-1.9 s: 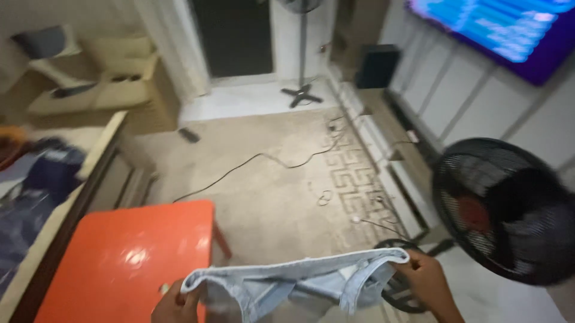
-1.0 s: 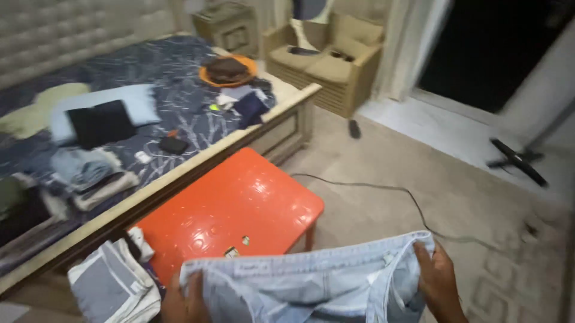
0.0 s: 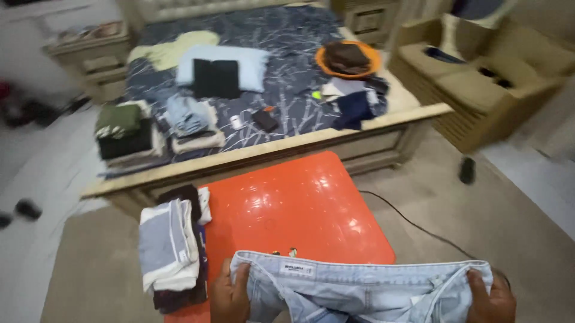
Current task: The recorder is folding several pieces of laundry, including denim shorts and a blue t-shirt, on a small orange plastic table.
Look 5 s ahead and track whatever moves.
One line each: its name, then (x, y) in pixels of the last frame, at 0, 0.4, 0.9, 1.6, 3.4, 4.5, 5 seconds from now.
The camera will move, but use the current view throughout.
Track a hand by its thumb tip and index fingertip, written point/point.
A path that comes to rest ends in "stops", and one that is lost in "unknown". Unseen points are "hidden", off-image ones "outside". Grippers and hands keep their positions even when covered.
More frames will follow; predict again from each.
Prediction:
light blue denim cargo shorts: (359, 292) (342, 255) (320, 223) (297, 214) (296, 223) stops
left hand: (245, 262)/(247, 265) (239, 268)/(235, 266) (232, 226)/(226, 229) (250, 270)/(236, 263) (243, 296)/(236, 286) (243, 248)/(238, 250) (240, 189)/(224, 185)
right hand: (471, 272)/(469, 275) (418, 211)/(414, 213) (376, 173)/(377, 178) (351, 257)/(349, 232) (369, 319)/(367, 307) (275, 288)/(273, 278) unknown

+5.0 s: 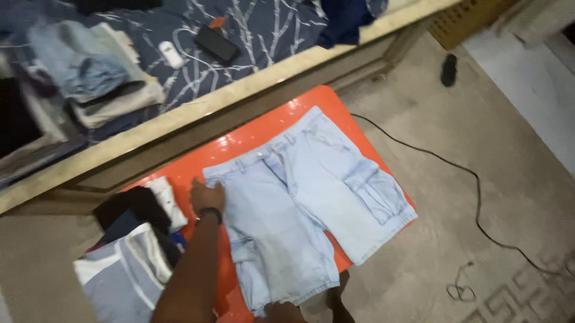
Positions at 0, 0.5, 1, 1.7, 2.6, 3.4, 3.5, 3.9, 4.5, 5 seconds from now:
light blue denim cargo shorts: (301, 208) (307, 209) (323, 196) (347, 187) (335, 182) (352, 188) (352, 187) (350, 185) (346, 183) (346, 178)
left hand: (220, 184)/(195, 181) (220, 175)/(206, 165) (235, 149)/(237, 149) (329, 125)/(322, 112) (342, 246)/(328, 251) (363, 253)/(353, 262) (368, 258)/(356, 262) (361, 262)/(356, 269) (334, 176)/(325, 174) (332, 112)/(323, 112)

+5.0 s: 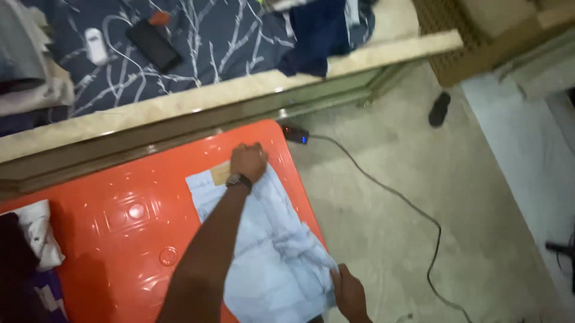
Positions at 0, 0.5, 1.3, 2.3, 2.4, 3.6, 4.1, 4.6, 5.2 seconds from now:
light blue denim cargo shorts: (265, 242) (264, 238) (257, 245) (257, 245) (257, 245) (268, 256) (270, 265) (268, 265) (266, 263)
left hand: (267, 159)/(259, 155) (259, 144)/(250, 150) (279, 201)/(266, 183) (241, 232)/(227, 207) (248, 243)/(234, 218) outside outside outside outside
right hand: (333, 271)/(338, 276) (334, 272)/(340, 278) (287, 263)/(299, 240) (284, 282)/(292, 250) (283, 287)/(289, 253) (336, 291)/(340, 284) (346, 320)/(339, 296) (349, 318)/(350, 307) (342, 302)/(346, 294)

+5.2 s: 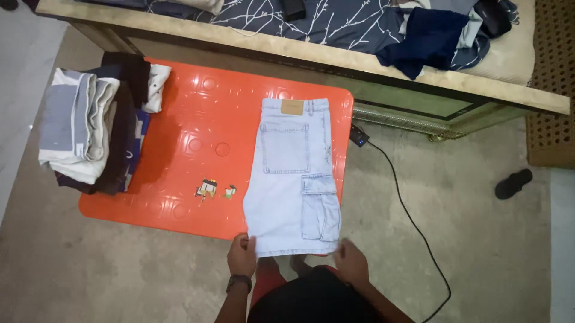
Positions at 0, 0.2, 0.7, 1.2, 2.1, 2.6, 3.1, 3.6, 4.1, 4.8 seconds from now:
light blue denim cargo shorts: (293, 178) (293, 178) (294, 179) (290, 180) (294, 184) (291, 183) (301, 193) (298, 187) (293, 182) (284, 183)
left hand: (254, 238)/(250, 241) (258, 238)/(248, 239) (253, 233)/(248, 243) (252, 232)/(241, 229) (254, 250)/(249, 240) (269, 237)/(247, 222) (230, 212)/(232, 199) (251, 269)/(253, 257) (260, 234)/(251, 224) (256, 239)/(248, 233)
right hand: (335, 250)/(341, 248) (331, 239)/(338, 241) (330, 239)/(339, 237) (323, 238)/(322, 234) (322, 222)/(328, 226) (321, 220)/(323, 224) (339, 202)/(345, 200) (336, 252)/(342, 245) (342, 246)/(347, 238) (336, 244)/(343, 237)

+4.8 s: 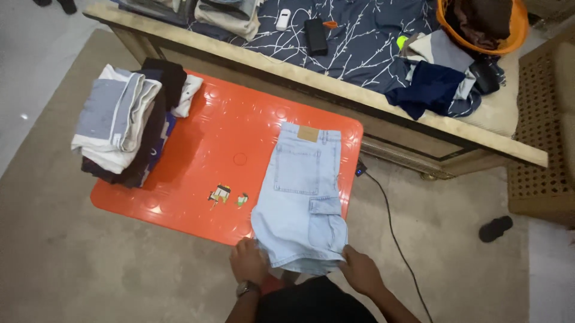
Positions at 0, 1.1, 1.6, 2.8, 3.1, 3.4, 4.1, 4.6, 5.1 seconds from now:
light blue denim cargo shorts: (300, 197) (294, 200) (295, 202) (288, 207) (290, 206) (289, 207) (289, 216) (297, 194) (299, 186)
left hand: (261, 250)/(254, 243) (248, 229)/(240, 216) (258, 241)/(251, 242) (238, 237)/(228, 237) (239, 248)/(228, 252) (235, 250)/(228, 258) (231, 264)/(224, 262) (234, 201)/(243, 205) (266, 196)/(261, 194)
right hand: (339, 263)/(346, 258) (336, 275)/(339, 262) (324, 276)/(331, 273) (304, 269)/(313, 270) (307, 273)/(308, 272) (302, 277)/(300, 279) (317, 281)/(333, 264) (339, 215)/(335, 213) (332, 201)/(339, 206)

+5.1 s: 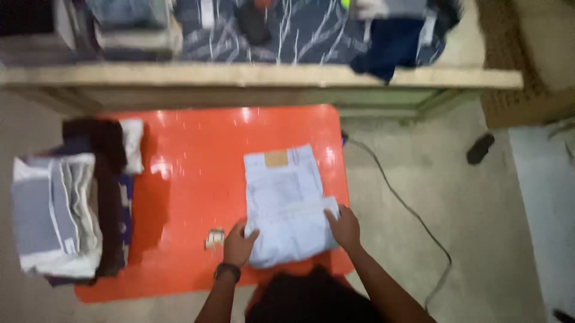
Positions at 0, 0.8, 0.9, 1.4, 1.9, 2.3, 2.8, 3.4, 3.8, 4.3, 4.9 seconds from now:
light blue denim cargo shorts: (287, 206) (287, 199) (288, 199) (288, 220) (288, 224) (293, 236) (289, 234) (291, 226) (294, 228) (328, 234) (272, 217)
left hand: (258, 231)/(252, 228) (254, 202)/(245, 194) (254, 203)/(245, 198) (253, 267)/(255, 252) (247, 309)/(244, 297) (278, 285)/(270, 288) (262, 283)/(258, 285) (328, 168)/(312, 142) (315, 170)/(310, 143) (333, 150)/(334, 116) (230, 168)/(218, 143)
right hand: (326, 211)/(335, 212) (327, 195)/(336, 197) (328, 196)/(337, 198) (331, 276)/(338, 262) (344, 302)/(336, 292) (293, 306)/(295, 279) (326, 262)/(329, 247) (322, 266)/(329, 260) (318, 276)/(329, 259) (336, 302)/(344, 282) (255, 290)/(252, 275)

